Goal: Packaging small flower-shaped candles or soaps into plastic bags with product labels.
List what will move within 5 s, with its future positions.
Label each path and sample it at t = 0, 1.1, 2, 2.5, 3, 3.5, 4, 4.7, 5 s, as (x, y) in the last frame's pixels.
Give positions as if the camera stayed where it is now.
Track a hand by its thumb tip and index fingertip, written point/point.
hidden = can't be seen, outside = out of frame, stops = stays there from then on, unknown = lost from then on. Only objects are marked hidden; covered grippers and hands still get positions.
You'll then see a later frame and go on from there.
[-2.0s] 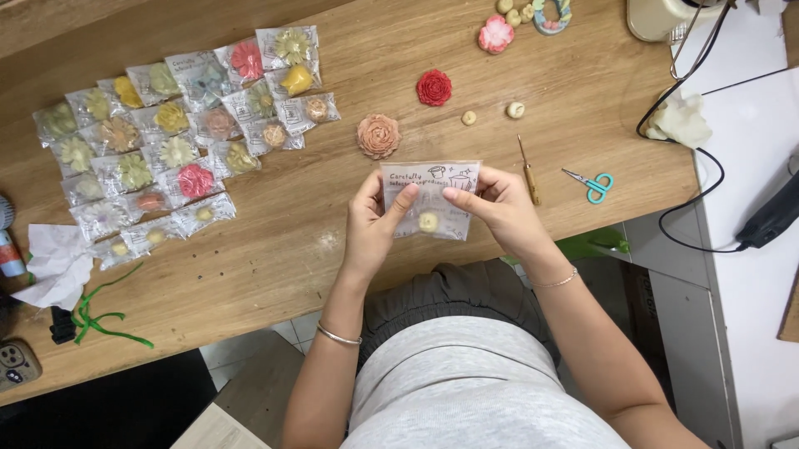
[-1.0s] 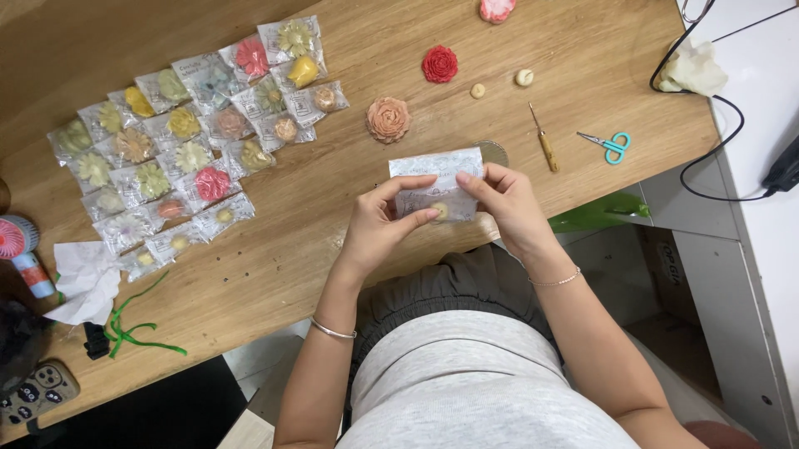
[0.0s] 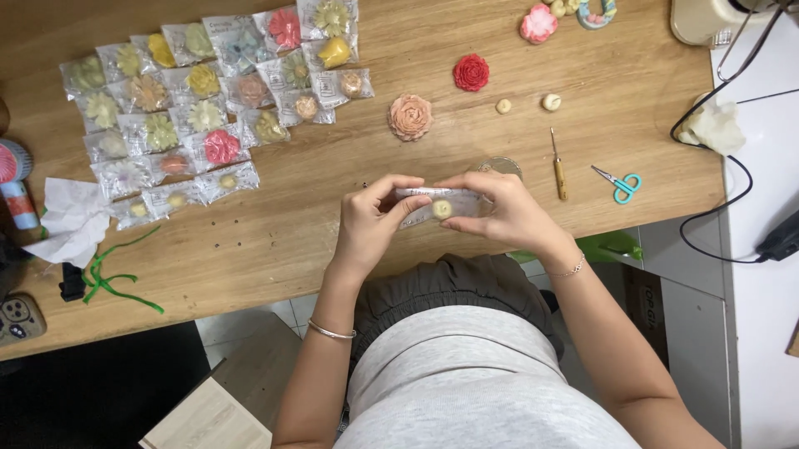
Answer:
printed plastic bag with one small yellow candle: (439, 206) (256, 152) (259, 139) stops
left hand: (426, 202)/(422, 185) (283, 152)/(251, 138) (345, 233)/(343, 224) (66, 183)/(69, 133) unknown
right hand: (445, 231)/(438, 190) (370, 225)/(374, 204) (374, 223)/(372, 205) (67, 188)/(22, 129) unknown

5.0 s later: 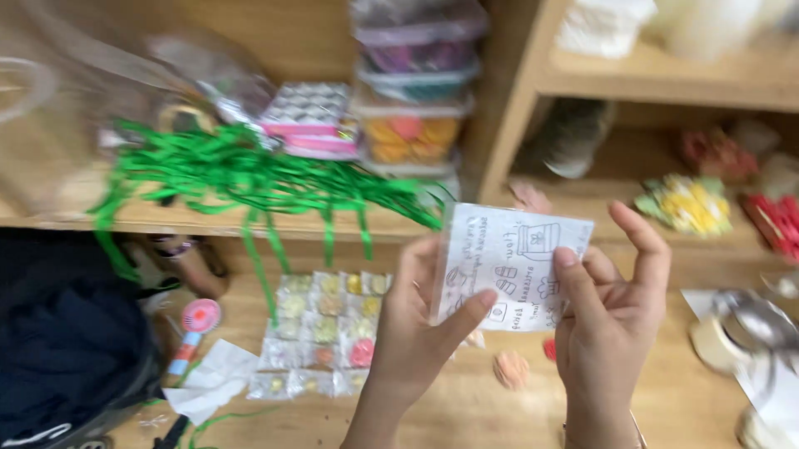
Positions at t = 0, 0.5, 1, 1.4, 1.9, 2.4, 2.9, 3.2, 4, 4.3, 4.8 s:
printed plastic packaging bag: (512, 268) (558, 426) outside outside outside outside outside outside outside outside outside
left hand: (488, 296)/(460, 238) (557, 429)/(560, 408) outside outside/(632, 425) (652, 444)/(644, 443) (659, 437)/(650, 439) outside outside/(681, 440) outside outside outside
right hand: (564, 256)/(605, 212) (578, 420)/(591, 382) outside outside outside outside outside outside (604, 355)/(595, 324) (580, 344)/(575, 337) (593, 356)/(592, 350)

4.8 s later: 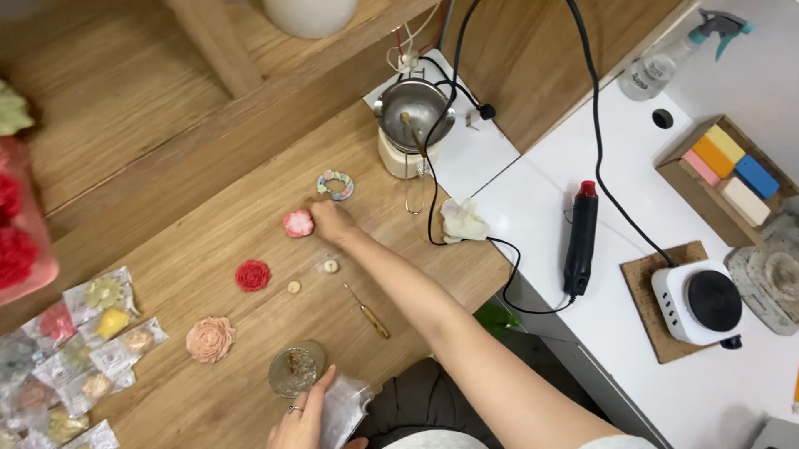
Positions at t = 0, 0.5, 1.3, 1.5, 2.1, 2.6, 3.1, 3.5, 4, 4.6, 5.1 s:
printed plastic packaging bag: (343, 409) (336, 398) (274, 433) (249, 435) (202, 420) (235, 432) (310, 400) (354, 377) (356, 375) (318, 396) (296, 408)
small cream flower-bud candle: hidden (357, 264) (270, 343) (259, 341) (265, 384) (284, 415) (331, 381) (365, 363) (359, 364) (324, 406) (343, 394)
small cream flower-bud candle: hidden (363, 274) (282, 356) (269, 357) (274, 401) hidden hidden hidden hidden hidden hidden
small cream flower-bud candle: hidden (379, 277) (300, 347) (291, 355) (290, 414) (308, 444) (359, 409) (397, 387) (394, 389) (351, 431) (363, 417)
left hand: (362, 446)/(329, 358) (352, 436)/(318, 358) outside/(255, 402) outside/(226, 401) outside/(162, 375) outside/(210, 386) (296, 443)/(295, 355) (341, 416)/(346, 327) (345, 420)/(346, 332) (266, 428)/(231, 354) (273, 427)/(253, 397)
right hand: (310, 218)/(307, 212) (365, 262)/(356, 254) (274, 334)/(256, 334) (266, 340)/(246, 327) (279, 378)/(265, 361) (294, 410)/(288, 396) (346, 370)/(337, 361) (377, 346)/(365, 357) (371, 350)/(358, 357) (333, 391)/(320, 395) (349, 383)/(341, 384)

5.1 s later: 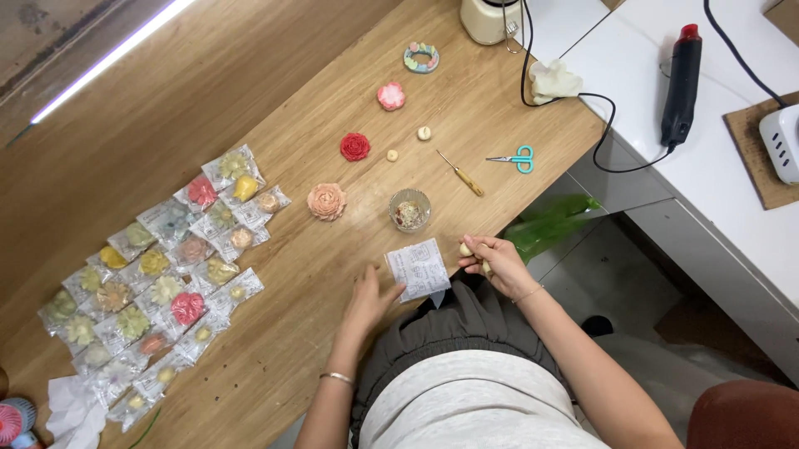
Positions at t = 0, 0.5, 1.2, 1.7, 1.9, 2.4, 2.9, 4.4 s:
printed plastic packaging bag: (418, 269) (413, 268) (422, 218) (441, 231) (443, 221) (437, 218) (406, 243) (443, 216)
small cream flower-bud candle: (466, 248) (474, 249) (429, 241) (452, 233) (451, 229) (443, 227) hidden (464, 214)
small cream flower-bud candle: hidden hidden (446, 239) (469, 229) (469, 227) (458, 227) hidden (491, 206)
small cream flower-bud candle: (487, 267) (481, 272) (460, 265) hidden hidden hidden hidden hidden
left hand: (403, 281)/(376, 265) (390, 272)/(375, 259) (416, 227)/(417, 238) (441, 233)/(433, 231) (446, 220)/(442, 220) (439, 218)/(433, 216) (443, 234)/(440, 232) (446, 222)/(433, 195)
right hand: (471, 237)/(460, 242) (463, 245)/(455, 247) (430, 240)/(418, 239) (445, 237)/(443, 233) (448, 235)/(448, 229) (441, 233)/(437, 224) (433, 257)/(424, 251) (473, 210)/(467, 205)

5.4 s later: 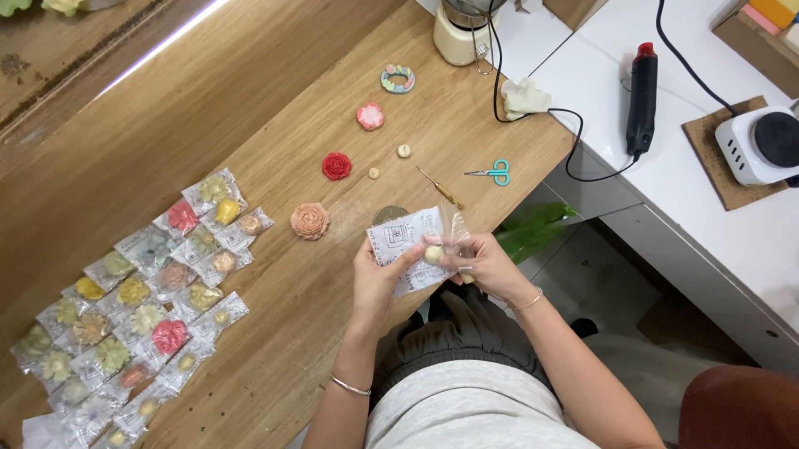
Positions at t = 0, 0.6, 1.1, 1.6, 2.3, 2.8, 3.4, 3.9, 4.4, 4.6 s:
printed plastic packaging bag: (411, 249) (421, 266) (431, 274) (436, 267) (418, 254) (433, 263) (441, 261) (425, 255) (429, 257) (421, 257)
small cream flower-bud candle: (433, 253) (430, 254) (426, 260) (427, 256) (402, 246) (417, 254) (419, 255) (403, 252) (404, 255) (396, 255)
small cream flower-bud candle: hidden hidden hidden hidden (481, 227) (449, 251) (439, 258) (423, 258) (411, 273) (403, 275)
small cream flower-bud candle: (467, 277) hidden hidden hidden (498, 264) hidden hidden (482, 245) (490, 258) (487, 240)
left hand: (418, 247)/(405, 230) (427, 275)/(422, 251) (435, 279)/(430, 252) (439, 275)/(432, 248) (425, 267)/(417, 238) (440, 274)/(428, 243) (442, 276)/(437, 241) (413, 251)/(419, 236) (386, 238)/(419, 237) (372, 237)/(412, 235)
right hand: (440, 259)/(428, 242) (445, 262)/(439, 244) (438, 273)/(430, 246) (445, 269)/(443, 248) (475, 238)/(483, 212) (455, 267)/(449, 241) (449, 272)/(441, 252) (462, 258)/(444, 241) (464, 239)/(455, 251) (488, 213)/(474, 213)

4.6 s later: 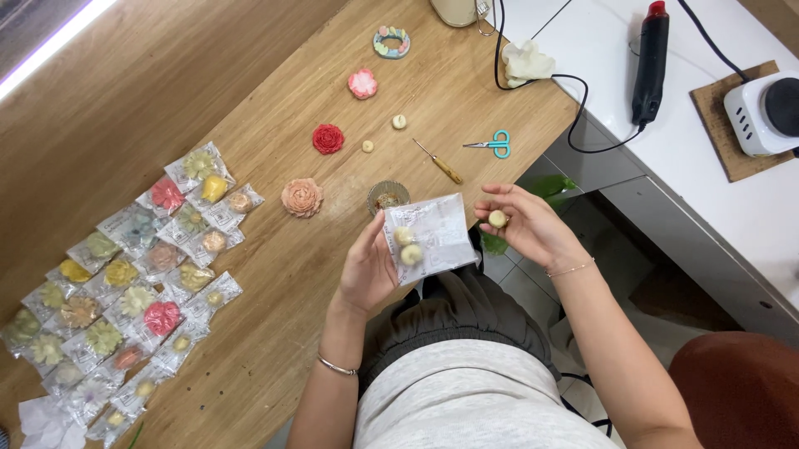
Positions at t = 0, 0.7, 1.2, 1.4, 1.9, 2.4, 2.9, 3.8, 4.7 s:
printed plastic packaging bag: (429, 237) (426, 242) (452, 234) (475, 215) (484, 171) (476, 168) (446, 161) (420, 174) (468, 172)
small cream flower-bud candle: (403, 234) (400, 240) (430, 230) (452, 209) (459, 171) (444, 177) (429, 184) (406, 198) (461, 188)
small cream flower-bud candle: (411, 254) (409, 258) (437, 249) (462, 230) (464, 210) (465, 191) (444, 192) (425, 201) (478, 189)
small cream flower-bud candle: (498, 218) (455, 231) (450, 231) (473, 214) (477, 162) (468, 165) (440, 170) (419, 182) (468, 180)
left hand: (379, 214)/(421, 213) (381, 222)/(419, 220) (419, 218)/(447, 219) (458, 206)/(473, 198) (489, 168)/(481, 159) (457, 161)/(460, 164) (421, 162)/(429, 164) (376, 180)/(404, 164) (451, 171)/(458, 172)
right hand: (502, 190)/(486, 190) (463, 239)/(461, 216) (460, 245)/(457, 221) (481, 229)/(477, 205) (510, 192)/(494, 180) (509, 158)/(497, 149) (484, 132)/(485, 132) (448, 166)/(441, 165) (503, 161)/(509, 160)

